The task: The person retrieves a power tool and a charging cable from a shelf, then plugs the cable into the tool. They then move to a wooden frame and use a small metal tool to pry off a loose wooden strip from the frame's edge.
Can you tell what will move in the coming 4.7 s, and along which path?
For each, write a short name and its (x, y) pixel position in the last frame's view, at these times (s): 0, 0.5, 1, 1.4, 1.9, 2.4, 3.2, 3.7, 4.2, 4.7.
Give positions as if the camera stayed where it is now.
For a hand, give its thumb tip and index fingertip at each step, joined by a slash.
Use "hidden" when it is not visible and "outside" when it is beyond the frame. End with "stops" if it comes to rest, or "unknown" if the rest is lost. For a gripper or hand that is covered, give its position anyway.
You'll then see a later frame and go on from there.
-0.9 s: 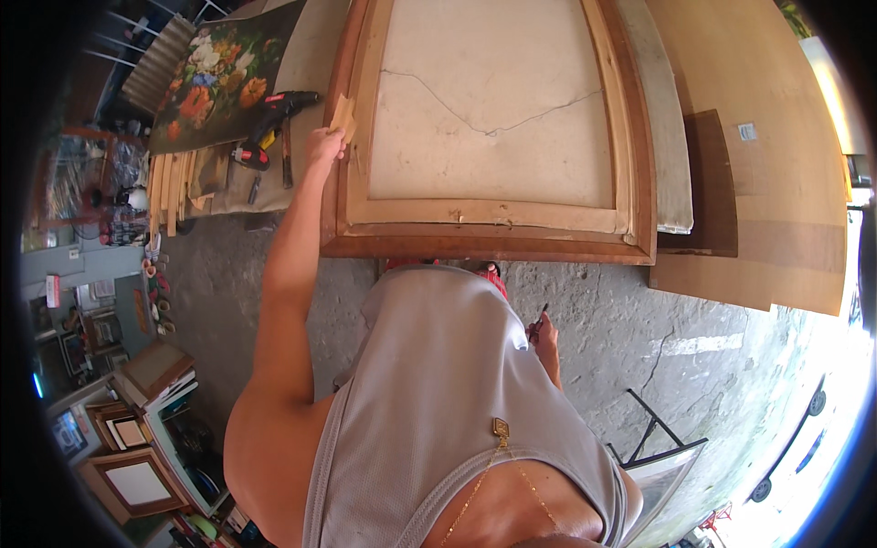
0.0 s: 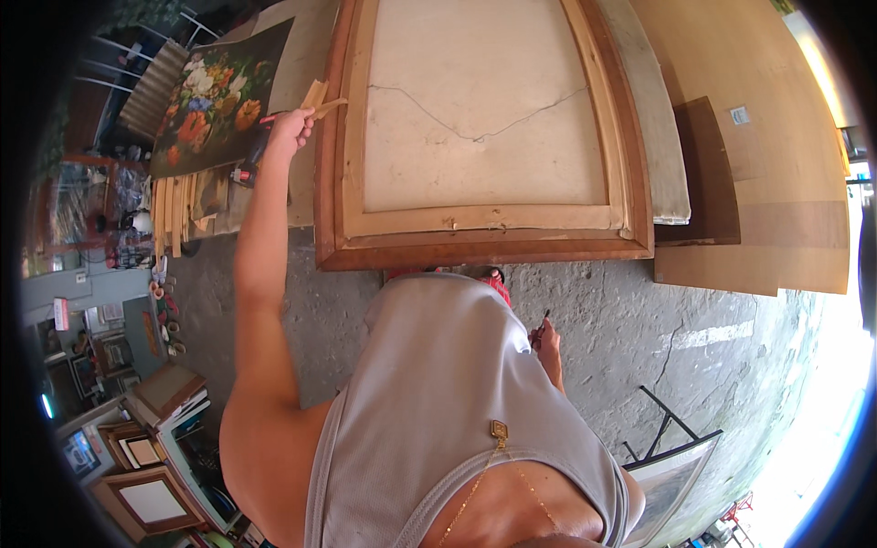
brown paper tape strip: (319, 101) (318, 74) (266, 35) (513, 151) (558, 347) (524, 326) (540, 322) (556, 294) (574, 259) (518, 158)
dark metal pliers: (540, 332) (539, 333) (540, 313) (553, 335) (545, 367) (544, 345) (566, 336) (560, 292) (580, 296) (582, 292)
left hand: (313, 110)/(309, 119) (304, 80)/(296, 93) (249, 75)/(251, 83) (437, 195)/(430, 199) (516, 326)/(508, 322) (500, 321)/(494, 317) (530, 322)/(531, 321) (571, 287)/(573, 290) (578, 258)/(584, 253) (523, 153)/(522, 144)
right hand: (546, 318)/(540, 331) (546, 319)/(539, 332) (542, 304)/(537, 319) (557, 326)/(550, 341) (551, 364)/(538, 362) (539, 340)/(525, 345) (558, 326)/(563, 331) (558, 294)/(562, 295) (568, 291)/(572, 291) (572, 287)/(574, 291)

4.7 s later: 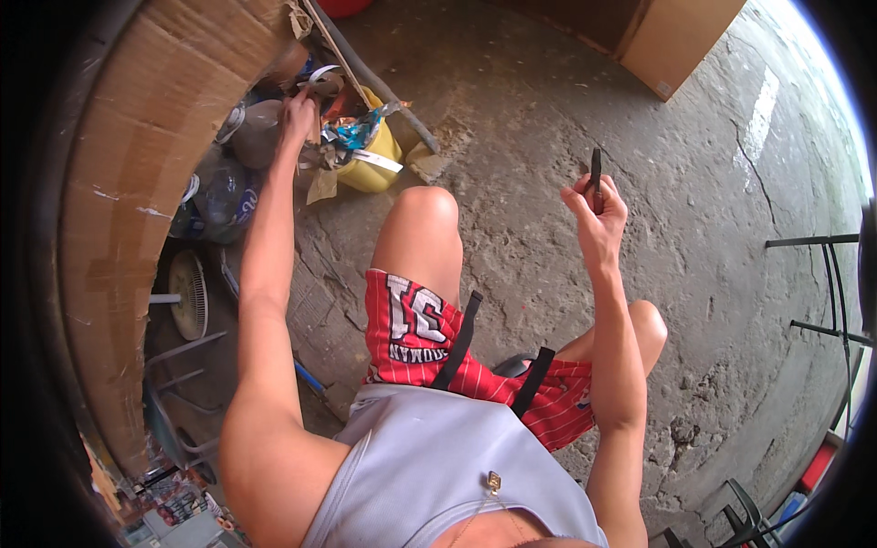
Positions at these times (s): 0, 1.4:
dark metal pliers: (595, 182) (572, 171)
left hand: (309, 97)/(306, 92) (348, 127)/(332, 128)
right hand: (566, 192)/(578, 198) (549, 179)/(563, 191)

